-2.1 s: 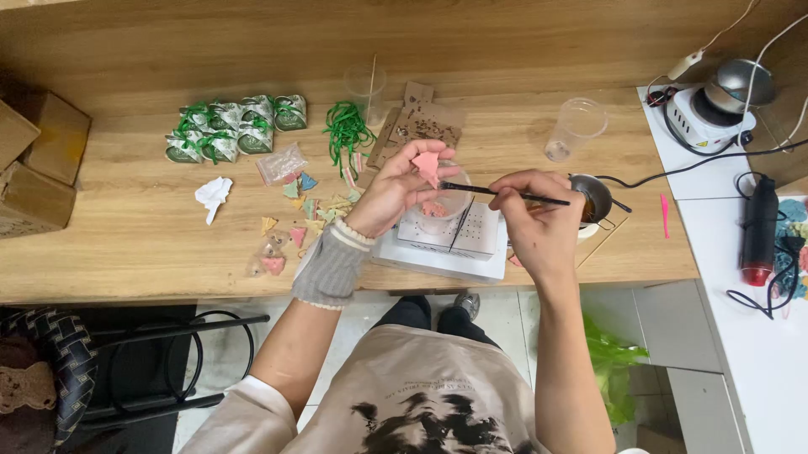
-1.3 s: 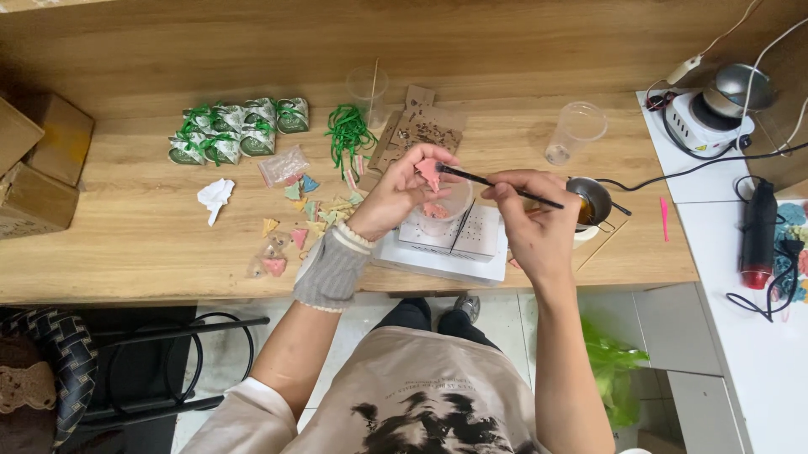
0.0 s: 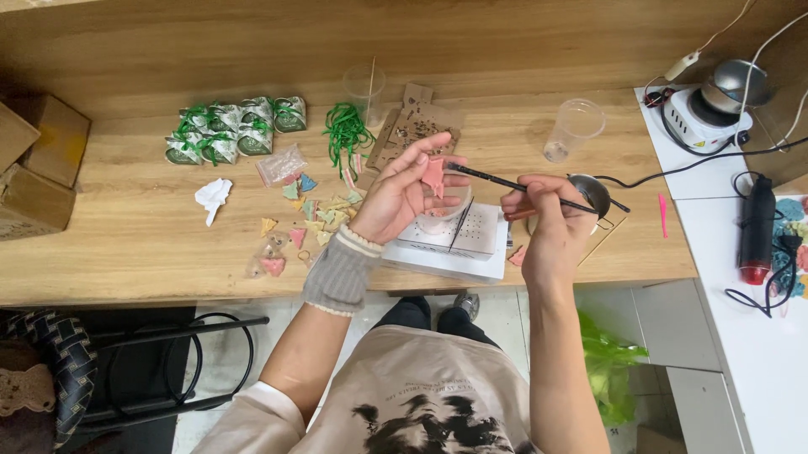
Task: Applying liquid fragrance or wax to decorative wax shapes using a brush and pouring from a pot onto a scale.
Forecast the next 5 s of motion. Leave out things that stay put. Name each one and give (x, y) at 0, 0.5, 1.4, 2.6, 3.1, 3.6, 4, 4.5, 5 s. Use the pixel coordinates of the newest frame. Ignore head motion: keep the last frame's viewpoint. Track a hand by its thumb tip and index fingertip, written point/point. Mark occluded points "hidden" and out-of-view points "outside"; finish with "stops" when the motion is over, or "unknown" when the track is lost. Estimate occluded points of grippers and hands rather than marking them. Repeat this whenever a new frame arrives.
black brush: (520, 188) (518, 192) (513, 191) (497, 206) (500, 211) (512, 191) (518, 197) (508, 199) (509, 201)
pink wax tree: (433, 175) (433, 170) (432, 170) (431, 166) (429, 167) (435, 183) (434, 179) (420, 167) (414, 160)
left hand: (421, 154)/(448, 136) (419, 151)/(448, 131) (418, 150)/(447, 131) (403, 138)/(452, 148) (397, 135)/(450, 147) (416, 155)/(446, 131) (419, 156)/(452, 134) (392, 138)/(433, 139) (400, 141)/(423, 127)
right hand: (538, 184)/(524, 182) (537, 190)/(519, 187) (526, 188)/(509, 186) (502, 204)/(490, 201) (505, 206)/(493, 205) (523, 189)/(510, 186) (534, 193)/(517, 195) (514, 196)/(502, 192) (514, 199)/(501, 195)

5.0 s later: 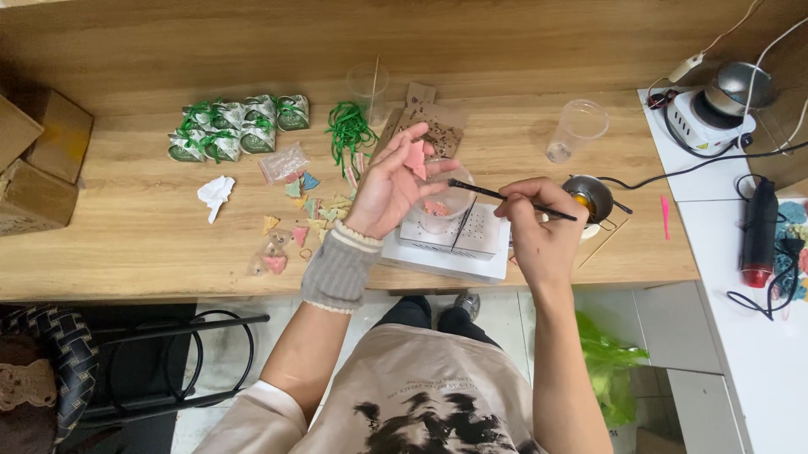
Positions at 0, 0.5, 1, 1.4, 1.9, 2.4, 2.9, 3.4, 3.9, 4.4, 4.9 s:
black brush: (511, 201) (487, 192) (520, 177) (508, 184) (528, 235) (520, 233) (489, 237) (517, 192) (509, 139) (505, 209) (522, 214)
pink wax tree: (415, 159) (419, 159) (422, 160) (466, 191) (501, 235) (476, 247) (473, 246) (484, 215) (453, 181) (429, 161) (427, 164)
left hand: (402, 139)/(425, 126) (405, 143)/(426, 122) (391, 136)/(430, 125) (426, 181)/(463, 157) (357, 211)/(380, 195) (342, 236)/(359, 224) (352, 239)/(368, 238) (403, 204)/(427, 198) (432, 180)/(464, 154) (418, 162)/(428, 146) (419, 173)/(430, 136)
right hand: (516, 199)/(503, 195) (487, 195)/(482, 187) (515, 184)/(509, 165) (473, 204)/(495, 185) (511, 244)/(521, 235) (498, 257)/(503, 239) (464, 263)/(477, 245) (485, 225)/(511, 209) (470, 203)/(480, 160) (506, 211)/(503, 198) (519, 212)/(512, 207)

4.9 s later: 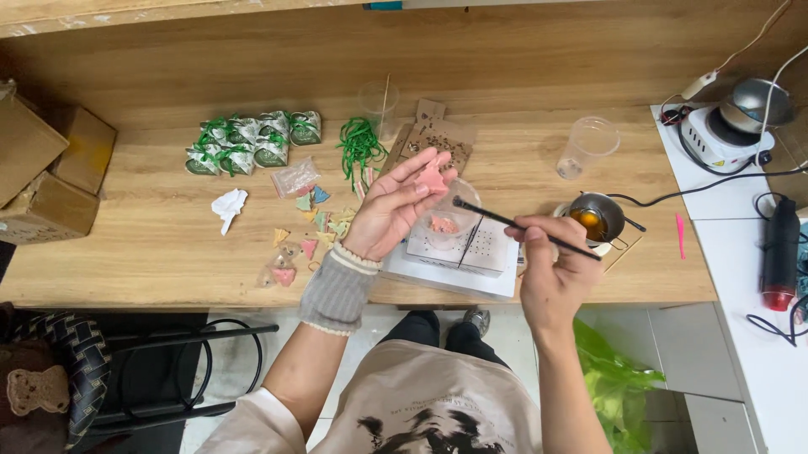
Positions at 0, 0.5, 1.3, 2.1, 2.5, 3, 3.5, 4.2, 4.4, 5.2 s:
black brush: (526, 230) (512, 213) (508, 210) (507, 217) (571, 209) (601, 209) (549, 209) (623, 216) (613, 219) (512, 210)
pink wax tree: (432, 178) (436, 195) (439, 200) (443, 206) (452, 195) (456, 200) (449, 205) (435, 192) (438, 194) (424, 196)
left hand: (424, 187)/(435, 150) (436, 219)/(446, 163) (437, 225)/(456, 164) (447, 231)/(456, 182) (461, 217)/(475, 168) (455, 219)/(456, 172) (452, 224)/(461, 179) (442, 212)/(442, 163) (447, 222)/(449, 167) (425, 217)/(430, 169)
right hand: (523, 227)/(515, 223) (515, 210)/(506, 206) (519, 207)/(508, 205) (511, 215)/(504, 209) (574, 210)/(567, 196) (600, 208)/(592, 199) (564, 204)/(546, 204) (639, 212)/(618, 206) (630, 221)/(611, 214) (515, 203)/(503, 207)

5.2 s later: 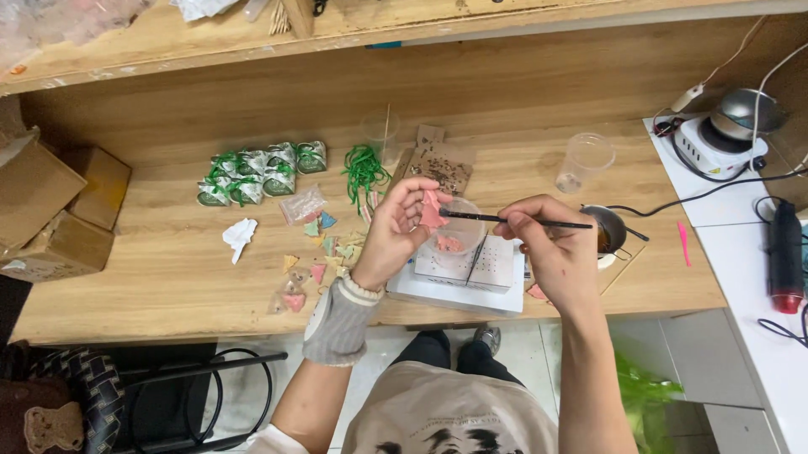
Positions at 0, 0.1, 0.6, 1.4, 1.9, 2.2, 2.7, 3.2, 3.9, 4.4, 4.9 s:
black brush: (515, 221) (525, 225) (572, 215) (627, 319) (634, 312) (621, 293) (691, 275) (522, 226) (512, 227) (516, 220) (510, 208)
pink wax tree: (431, 212) (428, 213) (445, 219) (586, 304) (605, 303) (591, 291) stops
left hand: (432, 232)/(435, 186) (425, 235)/(430, 188) (448, 241)/(444, 195) (577, 322)/(589, 293) (525, 274)/(548, 263) (512, 276)/(539, 269) (399, 188)/(443, 177) (438, 154)/(469, 154) (449, 140)/(484, 161) (438, 151)/(471, 176) (448, 175)/(461, 178)
right hand: (517, 215)/(507, 218) (528, 218)/(517, 222) (570, 209)/(561, 203) (559, 330)/(591, 306) (592, 313)/(612, 299) (583, 295)/(601, 284) (734, 276)/(691, 269) (525, 227)/(506, 227) (505, 223)/(495, 223) (519, 220)/(505, 213) (520, 201)/(502, 201)

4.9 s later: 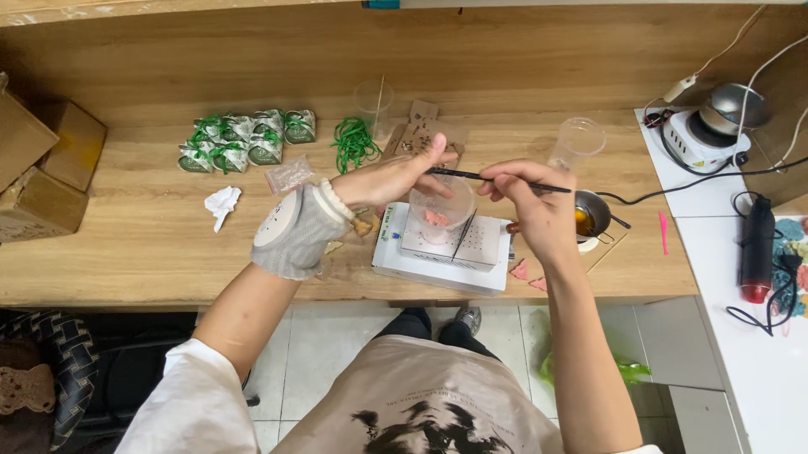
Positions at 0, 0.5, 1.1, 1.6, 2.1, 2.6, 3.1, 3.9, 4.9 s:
black brush: (499, 180) (523, 164) (457, 129) (511, 95) (512, 65) (596, 162) (639, 212) (618, 257) (623, 248)
yellow wax tree: (361, 227) (361, 227) (361, 227) (361, 227) (361, 227) (361, 227) (352, 223) (338, 217) (276, 271)
left hand: (438, 142)/(450, 152) (446, 182)/(443, 148) (418, 155)/(406, 101) (275, 152)/(363, 114) (141, 162)/(246, 101) (290, 271)/(286, 262) (366, 229)/(364, 215) (344, 227)/(332, 214) (288, 273)/(268, 262)
right hand: (509, 174)/(492, 173) (513, 164)/(497, 159) (496, 123)/(437, 107) (467, 135)/(480, 99) (468, 111)/(491, 68) (563, 184)/(573, 174) (584, 255)/(622, 217) (602, 269)/(608, 274) (454, 250)/(510, 169)

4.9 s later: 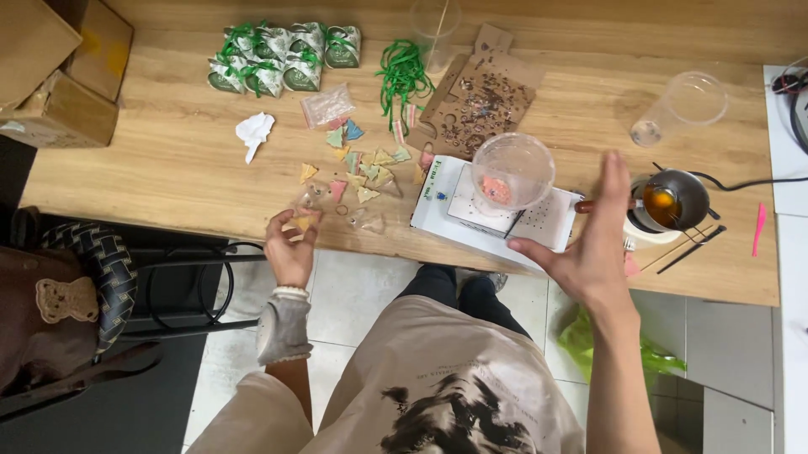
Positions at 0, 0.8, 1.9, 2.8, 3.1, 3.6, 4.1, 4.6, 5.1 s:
clear plastic cup with pink wax bits: (510, 174) (566, 110) (583, 99) stops
yellow wax tree: (300, 223) hidden hidden (402, 204) stops
small clear mold: (314, 195) (314, 195) (314, 195) (331, 178) (339, 170) (514, 226) (544, 214) (537, 207) (541, 203)
small metal pot with wooden handle: (673, 202) (673, 202) (673, 202) (673, 202) (673, 202) (678, 198) (691, 197) stops
left hand: (313, 227)/(292, 213) (399, 206)/(401, 190) (402, 223)/(406, 190) (314, 195)/(305, 181) (351, 182)/(332, 150) (521, 244)/(519, 203) (544, 229)/(553, 190) (537, 227)/(538, 180) (544, 218)/(551, 181)
right hand: (514, 243)/(615, 155) (550, 128)/(615, 77) (562, 124)/(655, 66) (669, 217)/(690, 200) (715, 271)/(740, 275) (689, 219)/(702, 216) (710, 209)/(709, 212) (712, 216)/(715, 215) (709, 216)/(712, 217)

